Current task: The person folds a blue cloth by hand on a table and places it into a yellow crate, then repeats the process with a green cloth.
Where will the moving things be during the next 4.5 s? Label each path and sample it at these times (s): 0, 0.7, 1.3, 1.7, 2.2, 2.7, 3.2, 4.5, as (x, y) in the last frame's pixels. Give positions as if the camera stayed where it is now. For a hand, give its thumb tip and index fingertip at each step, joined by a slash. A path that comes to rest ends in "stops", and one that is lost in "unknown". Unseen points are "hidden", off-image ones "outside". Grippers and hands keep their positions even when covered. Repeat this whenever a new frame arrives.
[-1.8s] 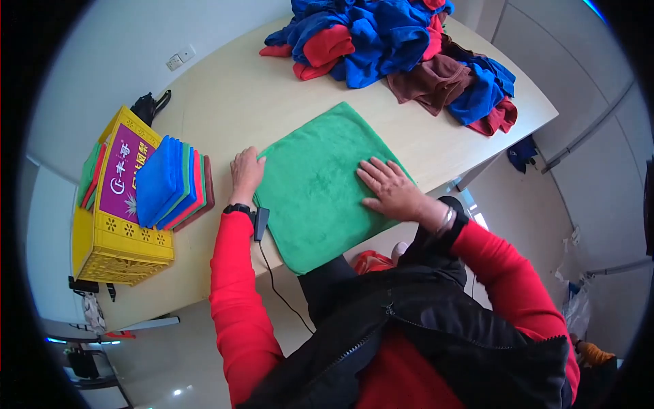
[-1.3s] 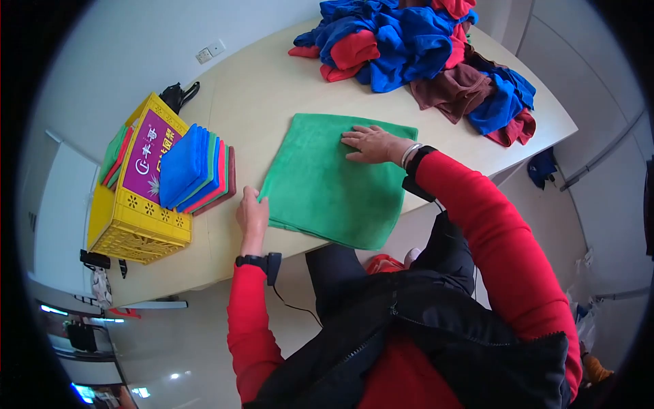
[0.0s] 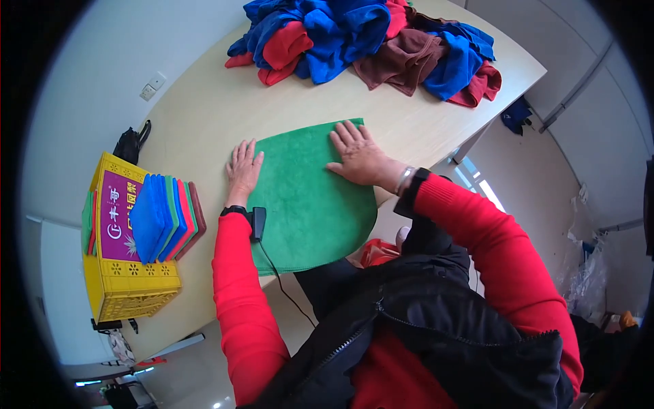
green cloth: (309, 196) (315, 186) (302, 198) (307, 190) (299, 178) (288, 190) (289, 200) (297, 224)
left hand: (262, 155)/(251, 140) (249, 176)/(233, 166) (269, 254)/(257, 235) (227, 167)/(220, 160) (221, 159)/(212, 157) (279, 269)/(269, 259) (279, 275)/(266, 270) (258, 303)/(250, 299)
right hand: (328, 166)/(334, 131) (329, 132)/(321, 109) (319, 234)/(299, 210) (330, 156)/(320, 133) (304, 123)/(300, 102) (309, 250)/(288, 236) (325, 249)/(304, 236) (388, 195)/(376, 187)

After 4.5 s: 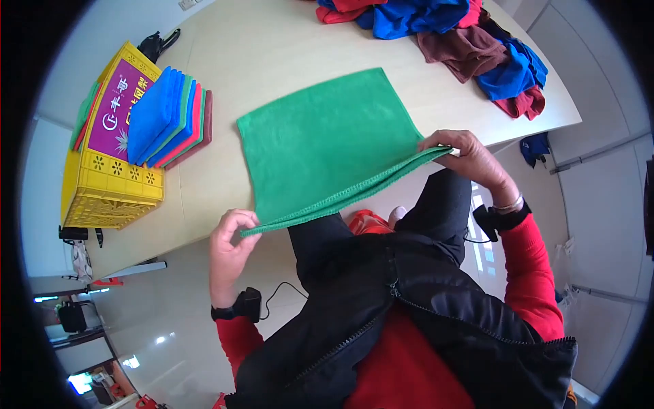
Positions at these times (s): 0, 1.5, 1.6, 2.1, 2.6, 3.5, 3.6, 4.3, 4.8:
green cloth: (333, 151) (322, 129) stops
left hand: (254, 231)/(247, 224) (250, 171)/(233, 157) (250, 175)/(233, 160) (246, 181)/(227, 163) (297, 154)/(283, 130) (278, 148)/(259, 131) (290, 147)/(272, 126) (264, 171)/(250, 154) (325, 136)/(314, 114)
right hand: (434, 156)/(426, 144) (400, 115)/(406, 102) (402, 117)/(407, 104) (404, 113)/(406, 93) (356, 116)/(361, 89) (362, 116)/(362, 90) (356, 117)/(357, 91) (390, 121)/(392, 96) (340, 120)/(341, 95)

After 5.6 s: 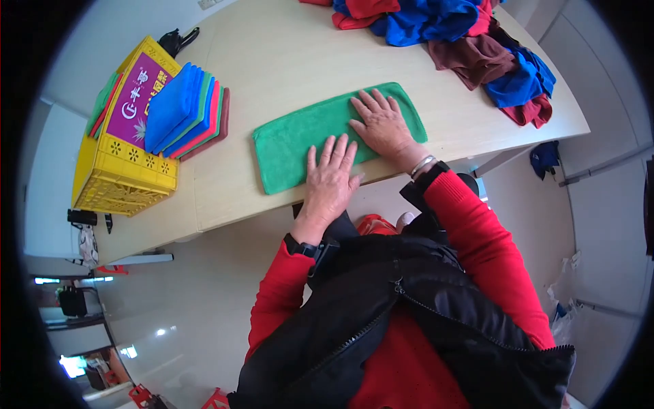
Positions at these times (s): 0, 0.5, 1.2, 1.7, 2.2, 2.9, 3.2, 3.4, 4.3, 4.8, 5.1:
left hand: (356, 173)/(352, 143) (315, 182)/(302, 155) (298, 134)/(274, 118) unknown
right hand: (353, 123)/(355, 98) (353, 123)/(355, 99) (354, 123)/(358, 99) (374, 106)/(383, 84) (349, 131)/(353, 106) (355, 132)/(360, 105) (373, 113)/(381, 90) unknown

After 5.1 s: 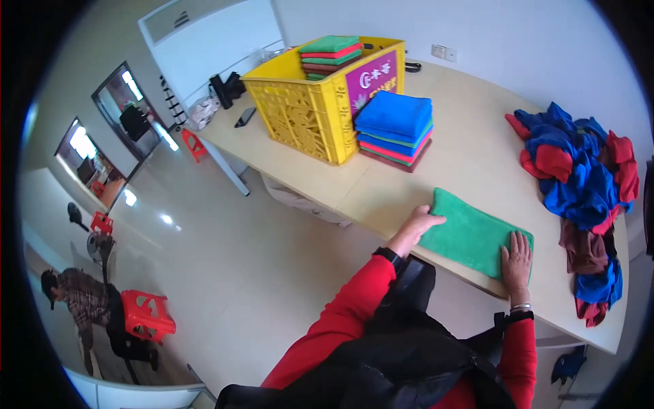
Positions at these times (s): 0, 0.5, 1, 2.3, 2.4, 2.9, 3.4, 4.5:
green cloth: (474, 235) (470, 245) (463, 240) (486, 247) (488, 248) (493, 250) (493, 248) (490, 241)
left hand: (445, 216)/(445, 215) (439, 219)/(439, 215) (439, 205)/(441, 203) (523, 253)/(514, 252) (526, 253)/(518, 255) (492, 264)/(501, 250) (487, 270)/(498, 250) (479, 236)/(477, 222)
right hand: (505, 250)/(515, 234) (497, 250)/(509, 234) (470, 239)/(481, 224) (465, 304)/(472, 297) (465, 301)/(471, 290) (469, 296)/(478, 276) (497, 248)/(505, 234) (521, 259)/(530, 251)

